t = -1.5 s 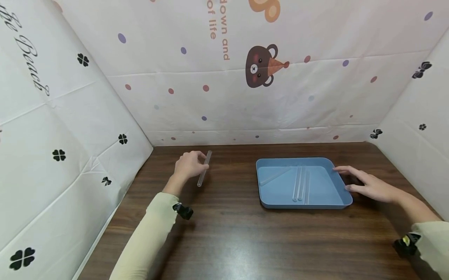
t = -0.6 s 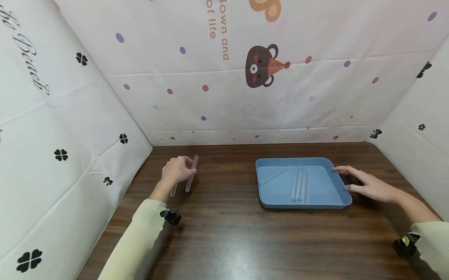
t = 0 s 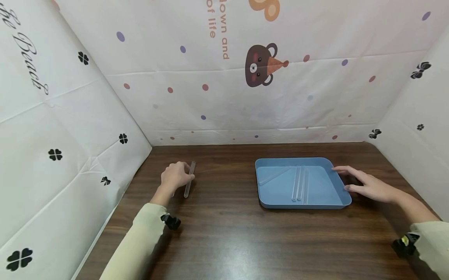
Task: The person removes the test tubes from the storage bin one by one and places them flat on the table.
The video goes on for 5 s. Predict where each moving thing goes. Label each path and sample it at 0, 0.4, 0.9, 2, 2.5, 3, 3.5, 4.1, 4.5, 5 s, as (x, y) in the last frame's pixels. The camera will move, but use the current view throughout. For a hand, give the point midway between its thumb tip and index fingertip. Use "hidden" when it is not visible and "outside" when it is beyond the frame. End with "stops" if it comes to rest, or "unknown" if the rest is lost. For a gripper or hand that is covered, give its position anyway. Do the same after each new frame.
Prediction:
left hand: (191, 174) (192, 175) (191, 175) (191, 175) (191, 171) (196, 166) (210, 163) (227, 158) (238, 157) (252, 156)

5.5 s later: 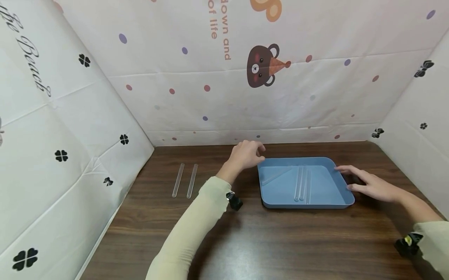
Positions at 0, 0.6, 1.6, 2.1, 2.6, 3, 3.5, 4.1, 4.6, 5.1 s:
faint clear test tube: (278, 176) (278, 176) (278, 176) (278, 175) (278, 175) (277, 175) (278, 175) (279, 172) (278, 169) (270, 166)
left hand: (267, 154) (277, 157) (284, 165) (286, 170) (284, 172) (283, 173) (285, 173) (286, 171) (286, 166) (277, 163)

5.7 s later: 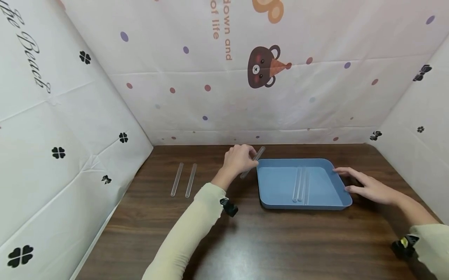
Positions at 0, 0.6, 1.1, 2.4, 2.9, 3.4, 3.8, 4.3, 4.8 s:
faint clear test tube: (253, 163) (236, 160) (219, 159) (209, 176) (207, 180) stops
left hand: (259, 159) (240, 156) (222, 155) (210, 172) (209, 176) (207, 177) (207, 178) (207, 176) (207, 171)

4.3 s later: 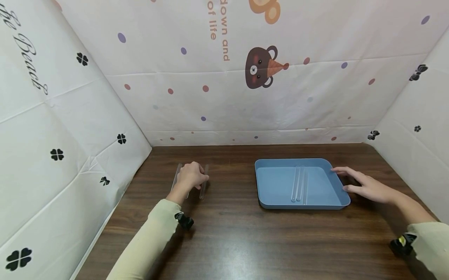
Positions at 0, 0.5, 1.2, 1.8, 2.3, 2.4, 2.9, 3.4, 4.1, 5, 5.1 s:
left hand: (205, 176) (205, 171) (216, 166) (233, 162) (251, 160) (255, 160) (272, 160) (285, 162) (297, 169) (301, 174) (300, 175)

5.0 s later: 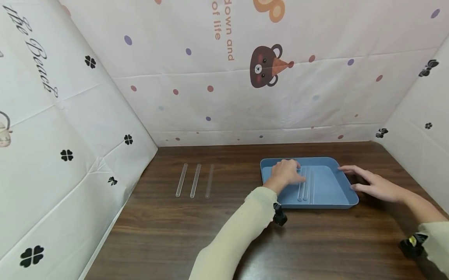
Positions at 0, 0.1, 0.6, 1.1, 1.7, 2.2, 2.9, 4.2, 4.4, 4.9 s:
clear test tube: (302, 184) (302, 184) (296, 182) (296, 182) (295, 181) (295, 178) (293, 174) (264, 170) (258, 169) (244, 167)
left hand: (307, 174) (307, 174) (307, 177) (307, 178) (306, 177) (305, 173) (302, 168) (269, 164) (263, 163) (248, 161)

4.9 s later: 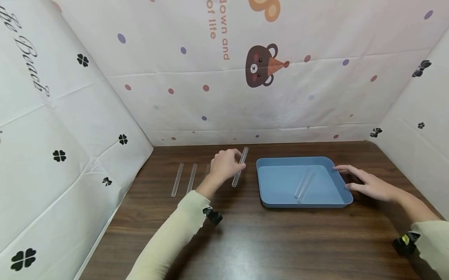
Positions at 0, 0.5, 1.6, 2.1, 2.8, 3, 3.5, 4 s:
clear test tube: (240, 166) (228, 168) (222, 178) (222, 180) stops
left hand: (244, 160) (231, 161) (225, 172) (224, 179) stops

